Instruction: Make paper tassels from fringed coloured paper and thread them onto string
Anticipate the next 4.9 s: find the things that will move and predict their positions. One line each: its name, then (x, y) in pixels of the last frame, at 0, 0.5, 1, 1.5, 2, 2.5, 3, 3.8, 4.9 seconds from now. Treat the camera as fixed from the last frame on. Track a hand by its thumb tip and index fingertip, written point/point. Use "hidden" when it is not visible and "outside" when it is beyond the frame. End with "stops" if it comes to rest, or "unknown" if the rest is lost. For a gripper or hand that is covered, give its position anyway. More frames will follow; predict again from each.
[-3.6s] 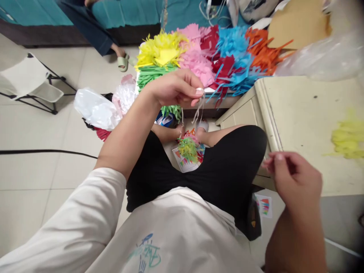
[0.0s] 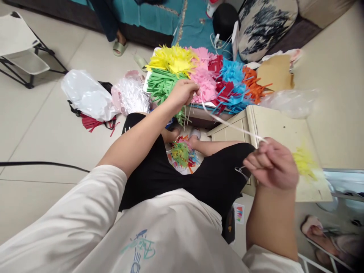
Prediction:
white string: (219, 120) (229, 115) (235, 160) (229, 103) (220, 118) (220, 123) (225, 134) (223, 134) (219, 135)
left hand: (198, 87)/(193, 90) (198, 102)/(195, 102) (206, 85)/(201, 90) (223, 111)/(220, 110) (225, 113)/(220, 118) (224, 133)/(212, 135) (210, 141)/(204, 144) (230, 134)/(219, 132) (234, 134)/(217, 137)

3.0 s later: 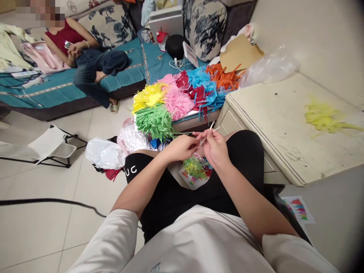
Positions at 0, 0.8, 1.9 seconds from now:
white string: (206, 136) (201, 138) (199, 141)
left hand: (199, 149)/(195, 154) (205, 137)/(199, 138) (202, 138)/(197, 143)
right hand: (207, 127)/(203, 138) (195, 138)/(193, 149) (199, 149)/(200, 146)

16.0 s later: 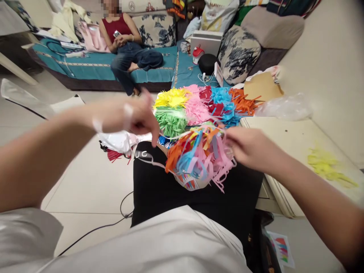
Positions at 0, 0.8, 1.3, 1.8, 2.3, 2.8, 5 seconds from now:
white string: (154, 144) (172, 133) (164, 124) (192, 111) (175, 128) (176, 132) hidden
multicoloured paper tassel bunch: (200, 154) (199, 160) (197, 152) (210, 152) (207, 152) (206, 159) hidden
left hand: (162, 116)/(145, 140) (169, 111)/(151, 137) (163, 102)/(153, 133) (127, 55)/(145, 121) unknown
right hand: (225, 145)/(227, 149) (227, 148)/(233, 154) (224, 148)/(228, 152) (235, 127)/(245, 135) (221, 146)/(228, 152) (226, 135)/(238, 142) unknown

